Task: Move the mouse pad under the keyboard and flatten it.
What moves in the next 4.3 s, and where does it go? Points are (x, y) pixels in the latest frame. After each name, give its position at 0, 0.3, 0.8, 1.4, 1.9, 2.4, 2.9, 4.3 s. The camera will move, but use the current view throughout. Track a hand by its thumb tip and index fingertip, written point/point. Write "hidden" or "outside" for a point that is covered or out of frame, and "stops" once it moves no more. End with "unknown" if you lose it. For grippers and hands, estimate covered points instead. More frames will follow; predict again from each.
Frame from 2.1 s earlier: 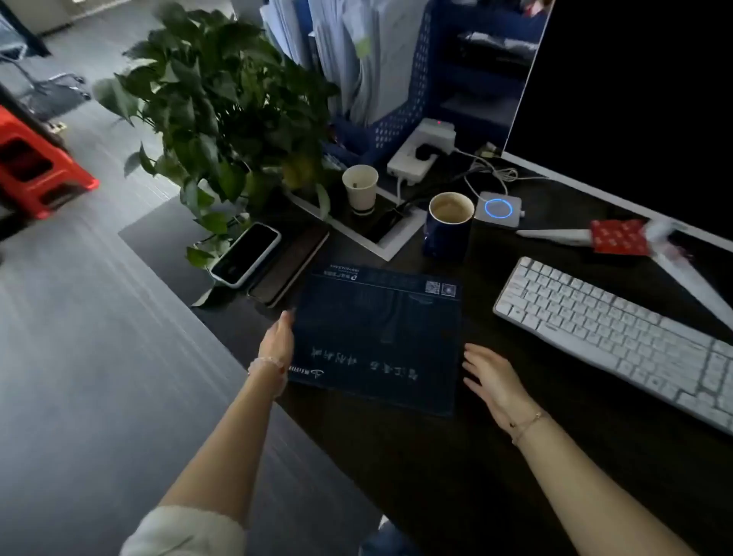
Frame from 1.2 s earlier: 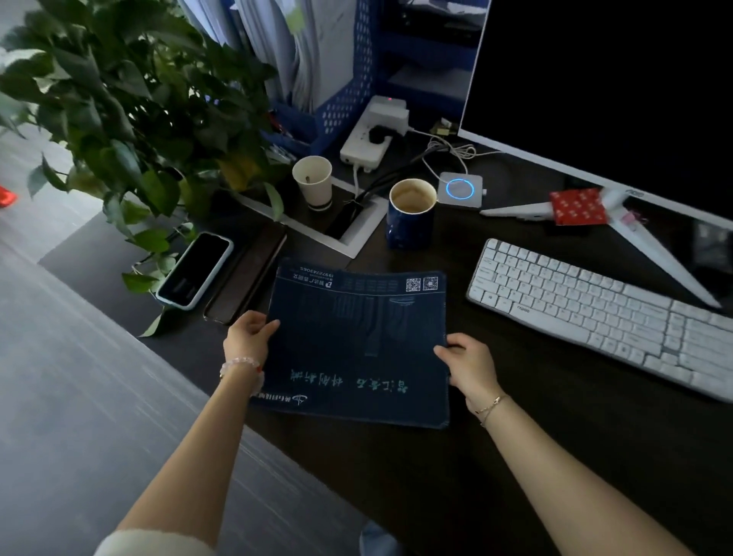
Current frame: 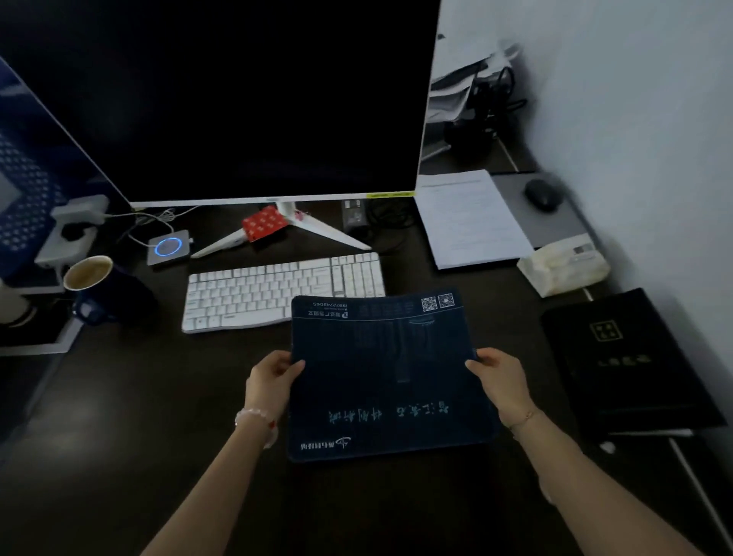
dark blue mouse pad: (387, 374) (449, 353) (474, 337) (466, 330) stops
left hand: (301, 362)/(303, 361) (368, 341)/(368, 340) (395, 325)/(393, 325) (392, 320)/(387, 320) (393, 319)/(383, 320) (387, 332)/(383, 325) (386, 339)/(384, 330) (434, 301)/(409, 286)
right hand: (468, 359)/(465, 357) (523, 340)/(520, 339) (547, 324)/(541, 324) (538, 316)/(540, 316) (536, 319)/(542, 313) (537, 326)/(540, 312) (540, 332)/(537, 314) (491, 281)/(504, 274)

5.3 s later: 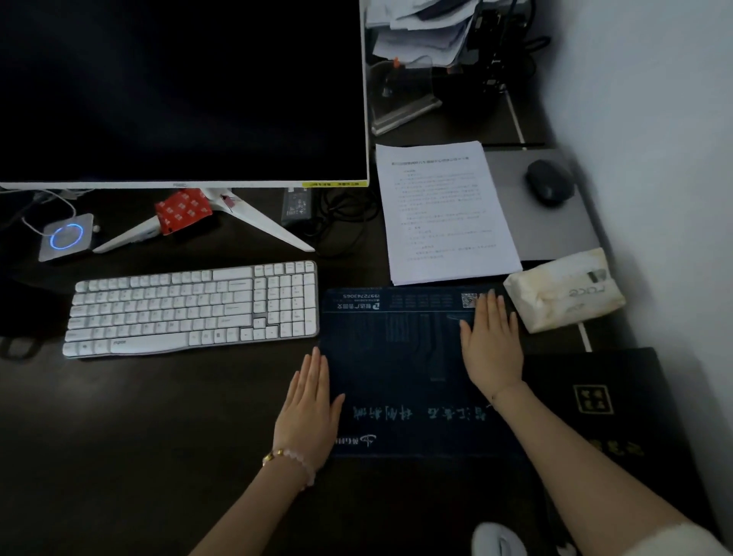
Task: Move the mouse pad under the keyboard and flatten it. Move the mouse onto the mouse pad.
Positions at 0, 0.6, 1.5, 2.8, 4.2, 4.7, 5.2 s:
white computer mouse: (499, 542) (499, 542) (499, 542) (499, 542) (499, 542) (486, 553) (420, 370)
left hand: (340, 399)/(319, 351) (370, 456)/(357, 401) (531, 440)/(534, 458) (559, 457)/(560, 463) (432, 506)/(427, 467) (461, 541)/(470, 538) (385, 358)/(408, 365)
right hand: (466, 320)/(487, 294) (475, 445)/(496, 399) (706, 546)/(700, 526) (688, 523)/(686, 509) (519, 500)/(525, 465) outside/(507, 552) (442, 367)/(427, 363)

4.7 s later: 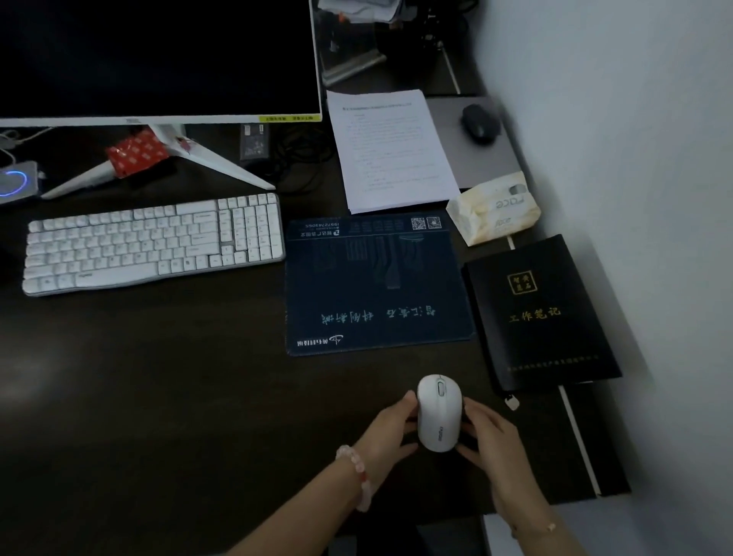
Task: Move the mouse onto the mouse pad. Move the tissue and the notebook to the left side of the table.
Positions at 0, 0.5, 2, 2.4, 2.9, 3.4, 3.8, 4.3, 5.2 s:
white computer mouse: (439, 413) (377, 276) stops
cream tissue pack: (494, 209) (494, 209) (494, 209) (494, 209) (494, 209) (494, 209) (494, 209) (495, 209) (506, 194)
left hand: (416, 393)/(425, 400) (347, 262)/(367, 274) (345, 264)/(365, 273) (342, 267)/(355, 277) (325, 296)/(333, 299) (347, 262)/(359, 268) (450, 193)/(447, 208) (463, 188)/(467, 207) (469, 178)/(480, 189)
right hand: (461, 409)/(453, 398) (396, 266)/(383, 261) (400, 274)/(390, 266) (409, 277)/(403, 270) (410, 284)/(401, 284) (442, 257)/(440, 258) (566, 180)/(550, 190) (541, 194)/(526, 211) (547, 196)/(536, 202)

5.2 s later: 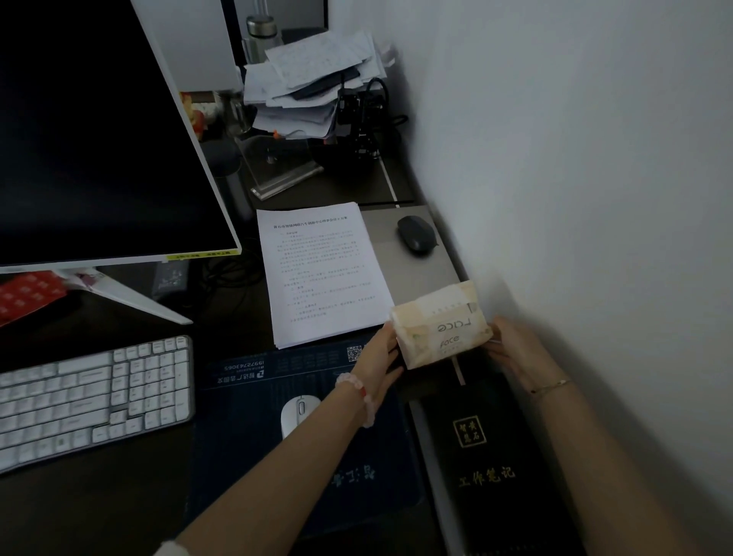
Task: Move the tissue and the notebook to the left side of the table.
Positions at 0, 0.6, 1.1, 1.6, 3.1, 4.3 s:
cream tissue pack: (441, 324) (410, 316) (360, 391) (345, 413) (312, 470) (311, 486)
left hand: (396, 321)/(411, 325) (358, 316)/(361, 316) (302, 395)/(334, 381) (292, 432)/(319, 410) (267, 495)/(288, 454) (263, 542)/(288, 458)
right hand: (483, 324)/(473, 331) (460, 333)/(445, 334) (427, 427)/(407, 415) (438, 464)/(426, 439) (524, 530)/(549, 528) (528, 537)/(554, 536)

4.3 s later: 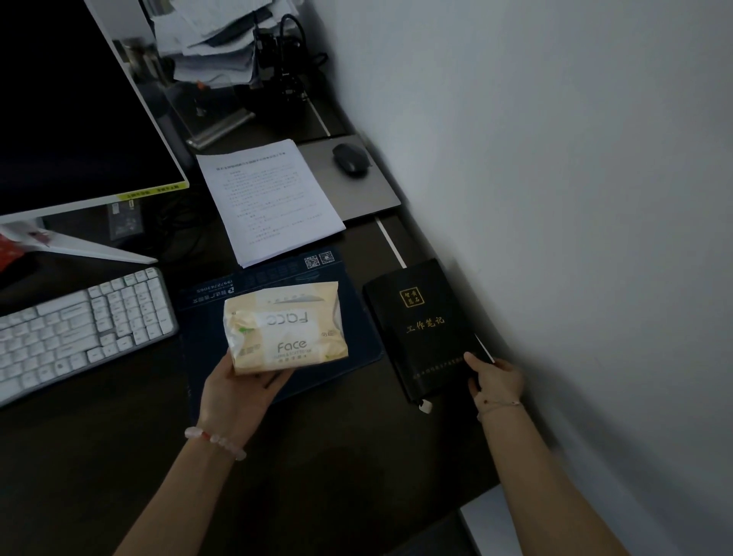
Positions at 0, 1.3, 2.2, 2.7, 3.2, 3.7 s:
cream tissue pack: (285, 328) (101, 381) outside outside outside outside
black notebook with gold lettering: (425, 328) (297, 297) outside outside outside outside
left hand: (251, 347)/(265, 323) (38, 436)/(64, 393) outside outside outside outside
right hand: (462, 356)/(484, 357) (342, 336)/(338, 313) outside outside outside outside

